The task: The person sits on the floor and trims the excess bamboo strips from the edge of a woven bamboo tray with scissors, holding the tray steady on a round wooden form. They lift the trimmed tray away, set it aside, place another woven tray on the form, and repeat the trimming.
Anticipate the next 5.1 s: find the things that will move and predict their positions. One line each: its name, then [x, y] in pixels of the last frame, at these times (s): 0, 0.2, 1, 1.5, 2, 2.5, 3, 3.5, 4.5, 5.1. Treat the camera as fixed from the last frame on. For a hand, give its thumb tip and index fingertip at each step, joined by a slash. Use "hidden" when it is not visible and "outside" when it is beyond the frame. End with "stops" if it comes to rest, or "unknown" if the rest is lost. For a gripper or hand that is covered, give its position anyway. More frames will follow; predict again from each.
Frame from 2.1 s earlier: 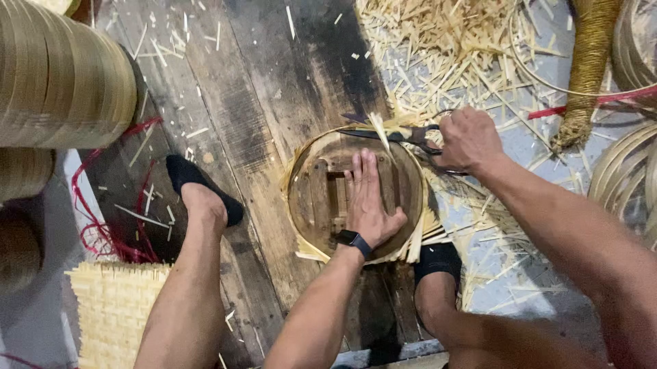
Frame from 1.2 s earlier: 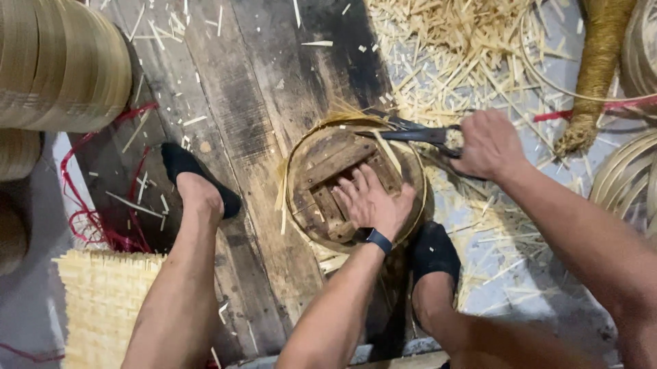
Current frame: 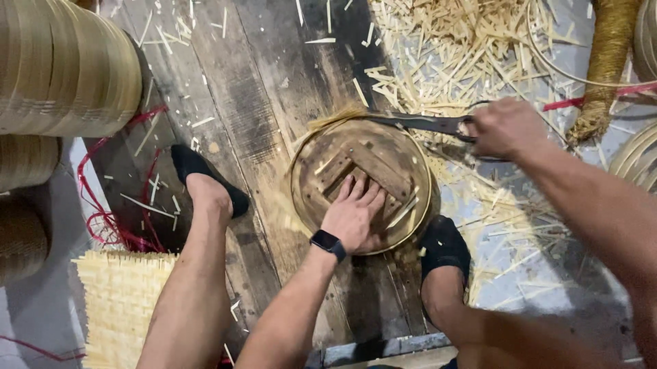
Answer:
black scissors: [443, 125] [440, 128] [453, 122] [451, 122] [454, 119] [449, 122] [449, 131] [462, 99] [485, 105] [485, 105]
round woven bamboo tray: [360, 186] [364, 187] [360, 178] [361, 179] [363, 177] [363, 181] [362, 191] [363, 193] [373, 190] [366, 196]
left hand: [380, 240]/[379, 184] [371, 244]/[384, 193] [395, 212]/[374, 156] [379, 223]/[386, 168] [411, 196]/[365, 163] [404, 219]/[377, 169] [381, 239]/[383, 187] [371, 245]/[387, 190] [332, 127]/[326, 141] [304, 207]/[303, 204]
right hand: [473, 135]/[491, 135] [448, 150]/[487, 130] [488, 142]/[492, 135] [478, 133]/[494, 125] [487, 132]/[501, 136] [481, 127]/[502, 124] [480, 144]/[497, 129] [489, 120]/[510, 120] [506, 123]/[490, 128] [438, 198]/[443, 189]

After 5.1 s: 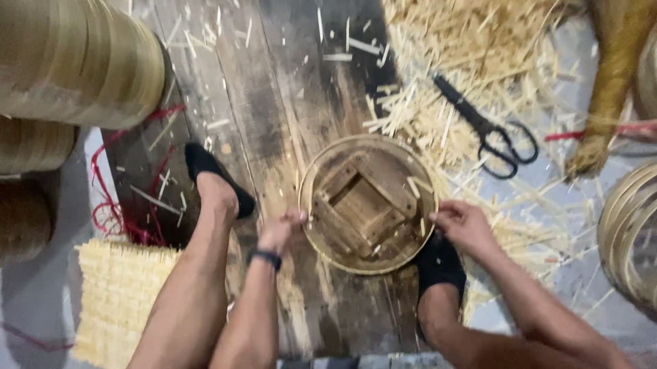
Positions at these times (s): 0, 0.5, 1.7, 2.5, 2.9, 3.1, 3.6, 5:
round wooden form: [369, 204] [373, 191] [479, 231] [421, 184] [414, 180] [356, 170] stops
round woven bamboo tray: [369, 204] [368, 204] [328, 223] outside outside outside hidden hidden
woven bamboo mat: [125, 302] [125, 302] [125, 302] [125, 302] [119, 313] [130, 311] [139, 272] [332, 172]
left hand: [303, 217]/[303, 215] [357, 253]/[350, 248] [303, 250]/[304, 244] [222, 226]/[214, 209] [209, 219]/[200, 210] [205, 219]/[197, 214] [183, 252]/[181, 256] [295, 191]/[291, 195]
right hand: [433, 217]/[438, 209] [441, 208]/[442, 207] [575, 220]/[522, 211] [489, 167]/[455, 162] [487, 185]/[468, 180] [410, 221]/[407, 226] [418, 217]/[411, 230] [405, 177]/[430, 151]

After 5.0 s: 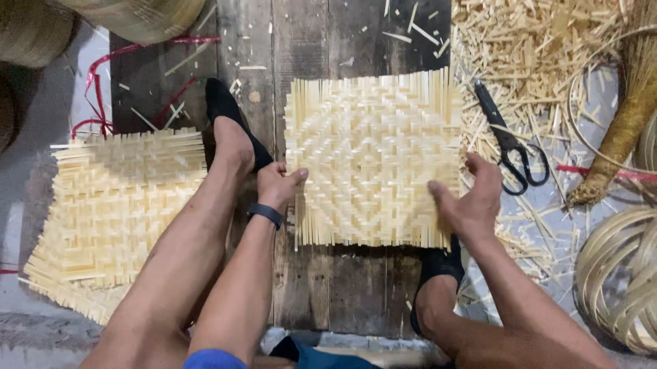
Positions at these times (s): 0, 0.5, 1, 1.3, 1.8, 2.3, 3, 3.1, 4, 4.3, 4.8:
woven bamboo mat: [372, 160] [425, 172] [383, 159] [370, 167] [375, 191] [375, 191] [375, 191] [375, 191] [375, 191] [375, 191] [370, 186]
thin bamboo hoop: [631, 100] [631, 100] [631, 100] outside outside [439, 191] [419, 177] [418, 175] [379, 163] [379, 169] [381, 170]
left hand: [307, 170]/[301, 174] [408, 236]/[409, 231] [321, 175]/[305, 172] [310, 179]/[298, 175] [335, 142]/[309, 121] [325, 158]/[338, 173] [306, 160]/[309, 182] [302, 160]/[310, 180] [303, 172]/[302, 164] [307, 171]/[302, 161] [312, 176]/[308, 169]
right hand: [434, 184]/[464, 166] [379, 209]/[378, 178] [442, 186]/[451, 153] [618, 188]/outside outside [594, 158]/[548, 183] [560, 146]/[553, 182] [547, 149]/[538, 177] [450, 159]/[460, 153] [451, 167]/[461, 161] [454, 169]/[456, 166]

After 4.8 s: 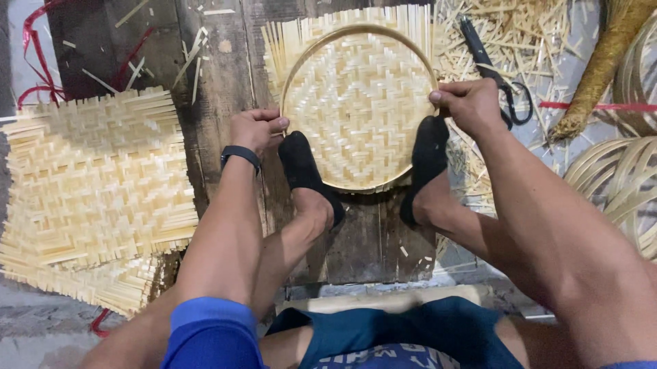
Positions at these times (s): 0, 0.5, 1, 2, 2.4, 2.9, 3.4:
woven bamboo mat: [355, 105] [389, 65] [385, 95] [390, 132] [375, 127] [390, 101] [405, 79]
thin bamboo hoop: [359, 108] [389, 76] [381, 103] [388, 133] [371, 125] [390, 102] [405, 76]
left hand: [286, 120]/[281, 114] [353, 18]/[350, 13] [352, 28]/[345, 48] [317, 86]/[309, 79] [305, 130]/[287, 113] [292, 95]/[298, 107] [331, 72]/[321, 74]
right hand: [434, 95]/[436, 92] [340, 179]/[335, 142] [370, 19]/[375, 41] [346, 205]/[332, 175] [481, 67]/[492, 56] [464, 61]/[442, 72] [486, 35]/[469, 48]

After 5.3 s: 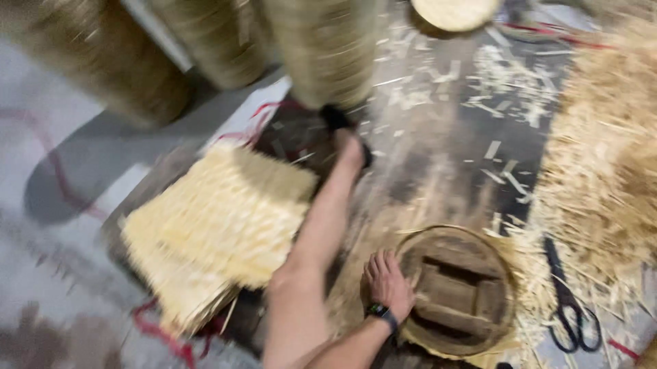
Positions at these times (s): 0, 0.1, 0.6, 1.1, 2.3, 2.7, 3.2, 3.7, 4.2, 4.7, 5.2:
black scissors: [564, 297] [564, 297] [586, 320] [589, 339] [570, 319] [564, 308] [571, 318] [591, 318] [560, 305] [551, 303] [541, 298]
round wooden form: [454, 291] [450, 296] [440, 293] [452, 272] [458, 287] [459, 288] [458, 289] [457, 291] [452, 293] [453, 299] [439, 294]
woven bamboo mat: [457, 294] [452, 299] [439, 295] [451, 274] [458, 289] [458, 290] [457, 291] [456, 292] [452, 294] [453, 299] [439, 294]
thin bamboo hoop: [454, 291] [450, 296] [440, 293] [452, 272] [458, 287] [459, 288] [458, 289] [457, 291] [452, 293] [453, 299] [439, 294]
left hand: [409, 277]/[390, 251] [437, 289]/[422, 253] [477, 308]/[446, 246] [488, 304]/[458, 235] [499, 327]/[471, 254] [488, 333]/[474, 258] [485, 333]/[469, 258] [467, 339]/[482, 265] [490, 331]/[464, 264] [466, 344]/[482, 281] [485, 314]/[434, 274]
right hand: [578, 355]/[607, 345] [562, 366]/[592, 358] [527, 352]/[540, 346] [516, 361]/outside [538, 347]/[559, 353] [536, 334]/[549, 341] [540, 335]/[553, 344] [562, 332]/[576, 344] [530, 327]/[550, 326] [528, 322]/[551, 325] [514, 325]/[551, 330]

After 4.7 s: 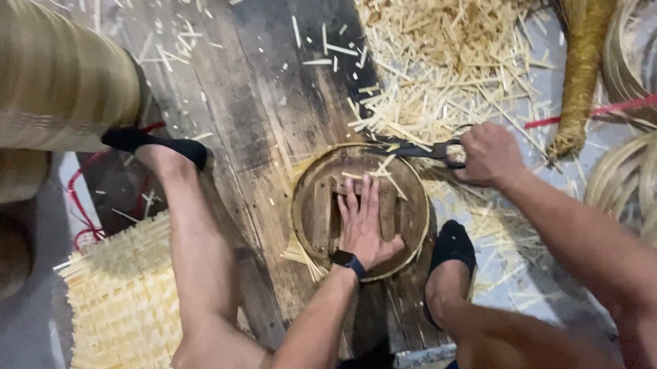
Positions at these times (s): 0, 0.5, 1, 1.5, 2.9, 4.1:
black scissors: [433, 152] [423, 154] [419, 149] [409, 149] [429, 149] [470, 127]
left hand: [397, 236]/[371, 175] [397, 198]/[341, 192] [402, 219]/[356, 187] [399, 239]/[369, 194] [405, 229]/[367, 174] [339, 140]/[331, 158]
right hand: [449, 159]/[471, 145] [438, 175]/[472, 151] [432, 168]/[459, 142] [424, 167]/[453, 143] [440, 165]/[471, 147] [446, 174]/[461, 158]

